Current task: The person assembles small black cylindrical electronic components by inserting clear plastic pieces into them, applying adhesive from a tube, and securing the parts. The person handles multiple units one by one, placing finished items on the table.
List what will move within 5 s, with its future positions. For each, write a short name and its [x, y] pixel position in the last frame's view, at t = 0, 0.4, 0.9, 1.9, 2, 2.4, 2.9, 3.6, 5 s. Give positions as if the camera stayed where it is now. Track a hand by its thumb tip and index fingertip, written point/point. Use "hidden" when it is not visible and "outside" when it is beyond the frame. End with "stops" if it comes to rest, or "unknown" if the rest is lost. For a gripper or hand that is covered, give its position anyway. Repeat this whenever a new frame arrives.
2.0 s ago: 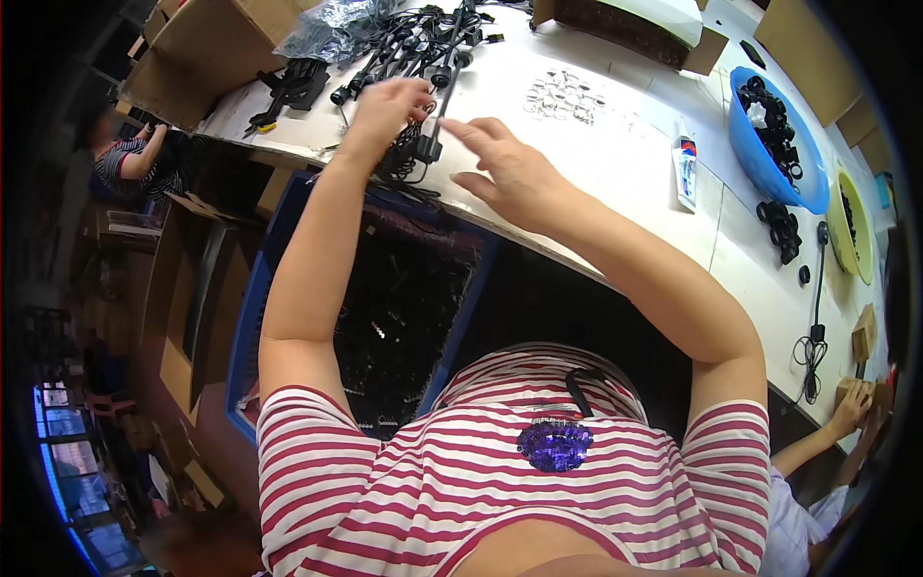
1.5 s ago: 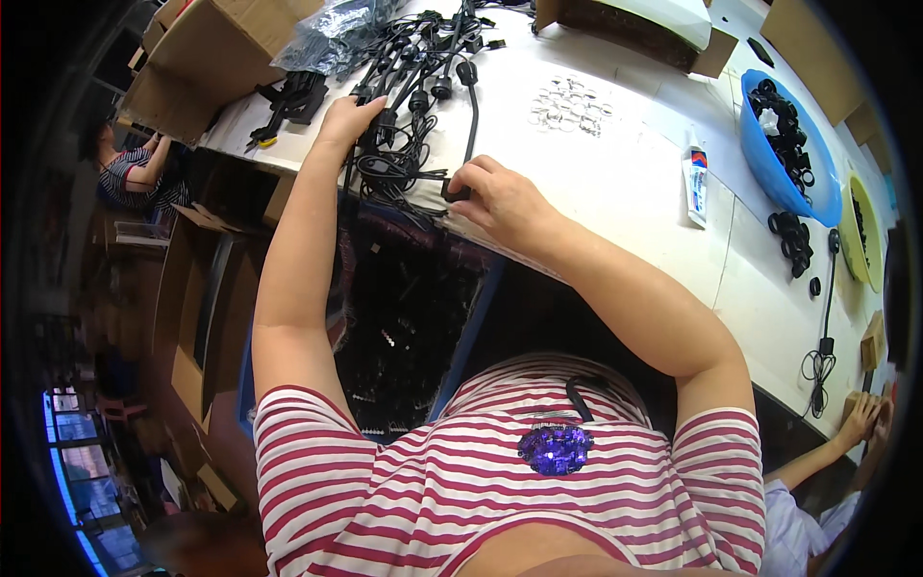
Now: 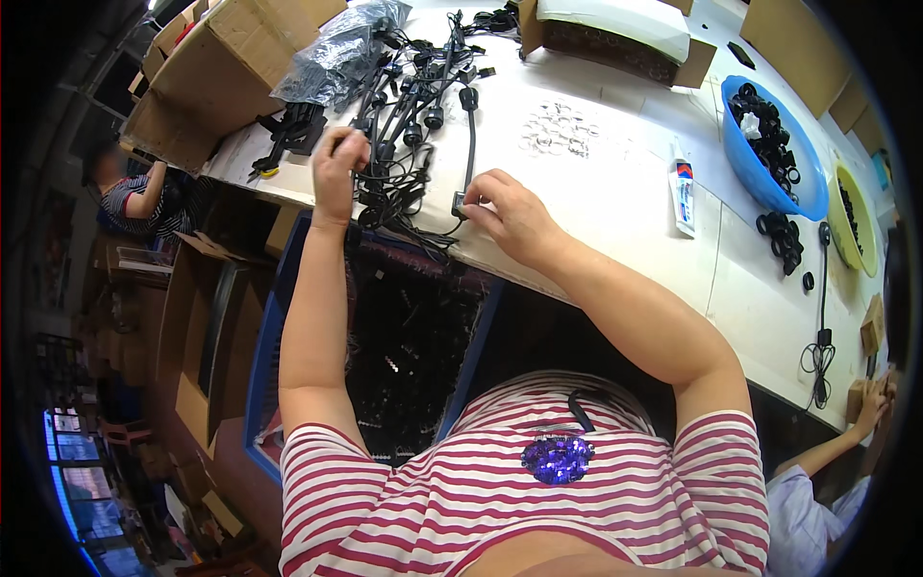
black gooseneck lamp with cable: [369, 92] [427, 124] stops
thin black cable with USB connector: hidden hidden hidden [409, 58] [408, 59] [429, 52] [457, 51] [429, 54] [417, 61]
left hand: [356, 134]/[363, 139] [395, 86]/[390, 91] [389, 58]/[387, 65] [351, 41]/[355, 38] [350, 40]/[356, 36] [348, 49]/[336, 49] [409, 74]/[407, 66] [401, 50]/[406, 48] [410, 63]/[407, 65]
right hand: [471, 211]/[475, 202] [475, 202]/[476, 188] [468, 216]/[465, 199] [407, 64]/[414, 56] [407, 68]/[413, 64] [441, 57]/[440, 52] [463, 46]/[472, 54] [433, 53]/[437, 55] [418, 55]/[428, 55]

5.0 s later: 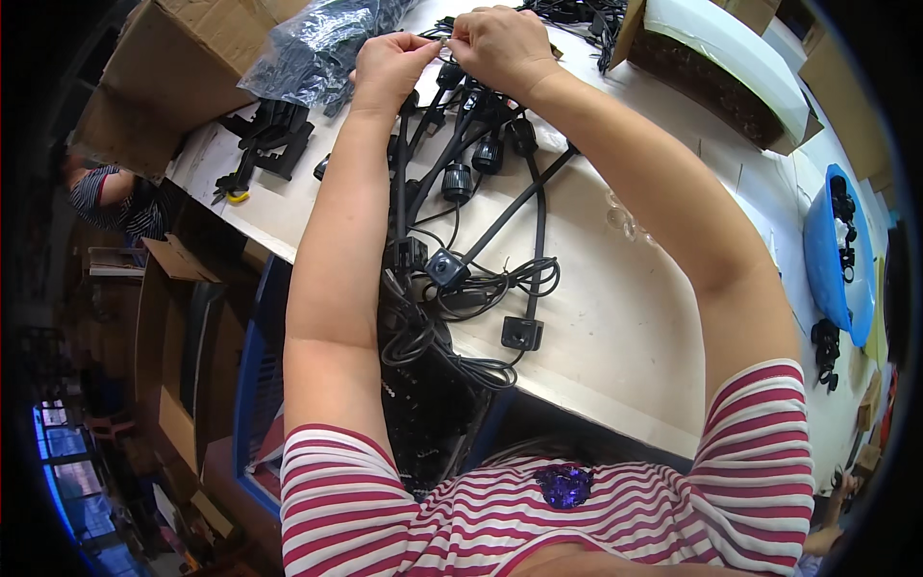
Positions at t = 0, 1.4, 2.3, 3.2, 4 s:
left hand: [436, 49]/[430, 51] [450, 44]/[448, 42] [442, 41]/[442, 42] [434, 43]/[434, 44] [451, 43]/[449, 39]

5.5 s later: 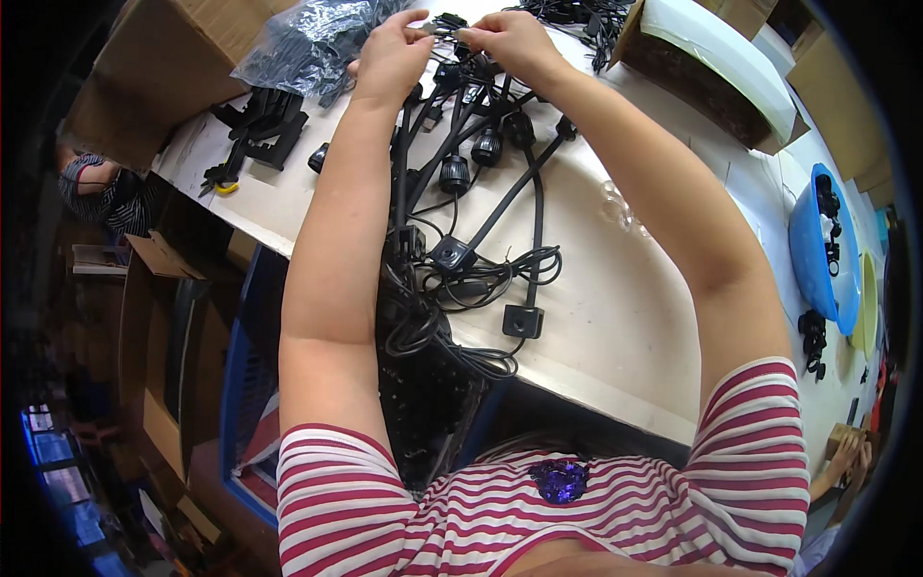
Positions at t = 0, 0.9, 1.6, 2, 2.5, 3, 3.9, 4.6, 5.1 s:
black gooseneck lamp with cable: [511, 195] [511, 195] [511, 195] [543, 130] hidden [649, 436] [651, 473] [645, 486] [651, 482]
thin black cable with USB connector: [456, 33] [476, 31] hidden hidden hidden hidden hidden hidden hidden
left hand: [431, 41]/[422, 33] [438, 29]/[436, 24] [437, 51]/[433, 45] [470, 172]/[455, 163] unknown
right hand: [460, 34]/[463, 41] [488, 26]/[496, 36] [580, 432]/[570, 421] [580, 369]/[569, 361] [593, 354]/[583, 342] [637, 474]/[666, 435] [646, 472]/[650, 456] [684, 464]/[695, 447] [664, 473]/[666, 465]

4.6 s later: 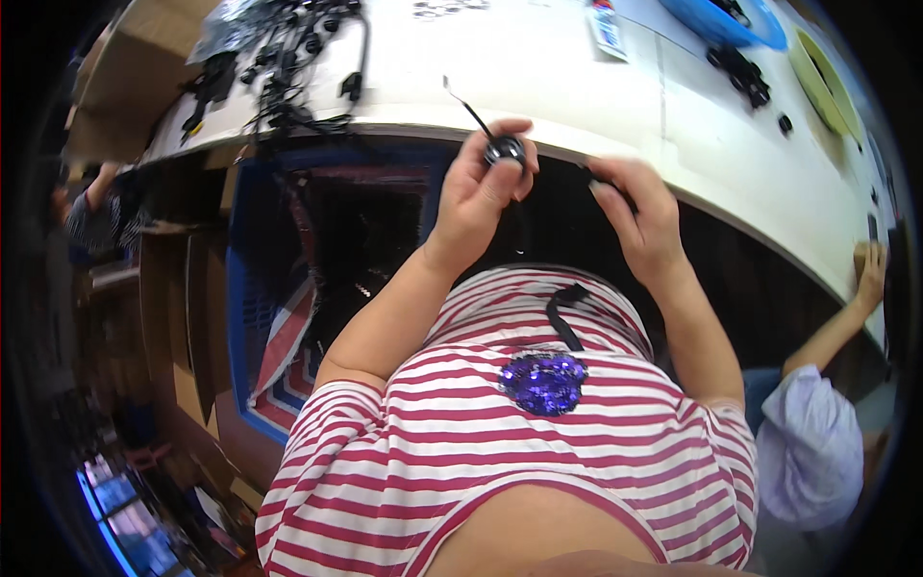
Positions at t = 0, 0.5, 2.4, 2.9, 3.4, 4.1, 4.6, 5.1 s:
white adhesive tube: [606, 29] [606, 29] [606, 29] [606, 29] [606, 29] [606, 29] [602, 24] [571, 88]
black gooseneck lamp with cable: [516, 195] [549, 214] [537, 214] [531, 208] [524, 211] [519, 171] [514, 188] [477, 144]
left hand: [510, 167]/[520, 122] [567, 229]/[568, 183] [523, 184]/[529, 189] [525, 179]/[527, 182] [514, 181]/[517, 189] [528, 177]/[535, 158] [542, 209]/[535, 191] [529, 155]/[524, 137]
right hand: [594, 195]/[594, 167] [551, 190]/[551, 182] [556, 197]/[550, 177] [559, 194]/[556, 180] [542, 193]/[540, 179] [561, 194]/[558, 183] [608, 29]/[621, 17] [581, 84]/[585, 91]

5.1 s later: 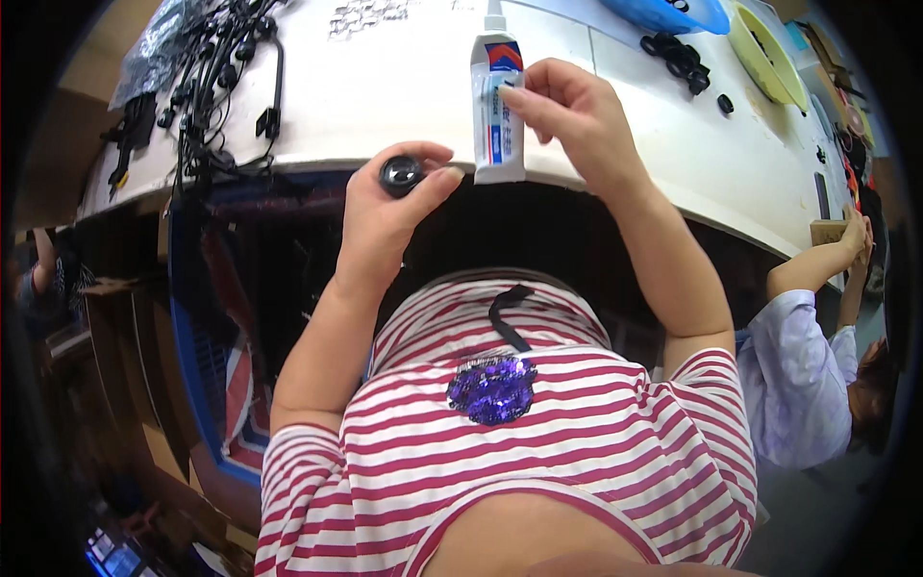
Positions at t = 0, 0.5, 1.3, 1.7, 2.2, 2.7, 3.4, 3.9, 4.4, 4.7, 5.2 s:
white adhesive tube: [498, 101] [530, 215] [529, 231] [523, 207] [534, 191] [523, 190] [551, 118] [559, 129] [560, 131] [556, 129] [528, 161]
black gooseneck lamp with cable: [401, 176] [445, 240] [445, 204] [448, 186] [460, 180] [451, 170] [443, 180] [457, 194] [465, 203] [472, 197] [444, 166]
left hand: [457, 180]/[450, 159] [500, 252]/[497, 235] [504, 218]/[500, 190] [507, 202]/[502, 182] [518, 197]/[507, 182] [505, 185]/[496, 164] [499, 195]/[494, 182] [515, 211]/[503, 202] [521, 215]/[509, 207] [527, 204]/[519, 187] [504, 172]/[502, 154]
right hand: [508, 95]/[512, 100] [518, 203]/[508, 174] [508, 211]/[526, 206] [500, 191]/[519, 201] [510, 184]/[534, 201] [504, 168]/[522, 182] [506, 181]/[502, 154] [530, 152]/[519, 146] [546, 126]/[529, 127] [541, 120]/[523, 129] [511, 161]/[525, 172]

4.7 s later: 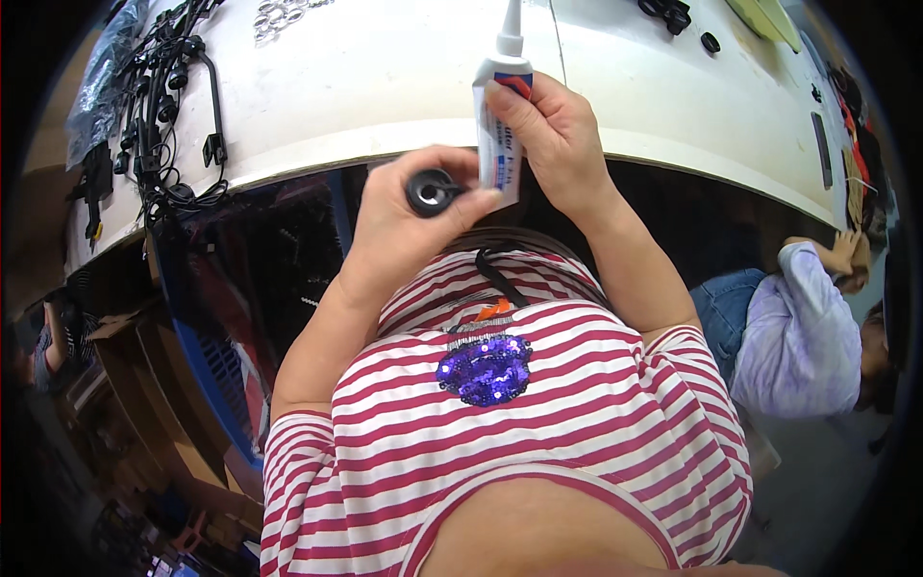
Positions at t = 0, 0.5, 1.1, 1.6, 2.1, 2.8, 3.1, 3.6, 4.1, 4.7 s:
white adhesive tube: [502, 120] [473, 171] [485, 186] [484, 184] [600, 171] [513, 238] [474, 259] [491, 228] [523, 67] outside
black gooseneck lamp with cable: [430, 192] [393, 165] [407, 173] [407, 170] [394, 167] [386, 192] [385, 195] [379, 180] [380, 141] [314, 146]
left hand: [490, 191]/[480, 171] [459, 162]/[456, 139] [472, 182]/[467, 153] [478, 178]/[468, 144] [411, 187]/[424, 149] [436, 205]/[422, 188] [434, 208]/[425, 187] [438, 192]/[420, 169] [408, 166]/[407, 119] [335, 161]/[339, 87]
right hand: [493, 96]/[477, 105] [464, 149]/[485, 153] [467, 164]/[498, 173] [476, 151]/[491, 167] [579, 100]/[563, 149] [469, 169]/[475, 215] [441, 192]/[438, 237] [429, 179]/[439, 215] [495, 12]/[482, 48] [447, 135]/[455, 132]

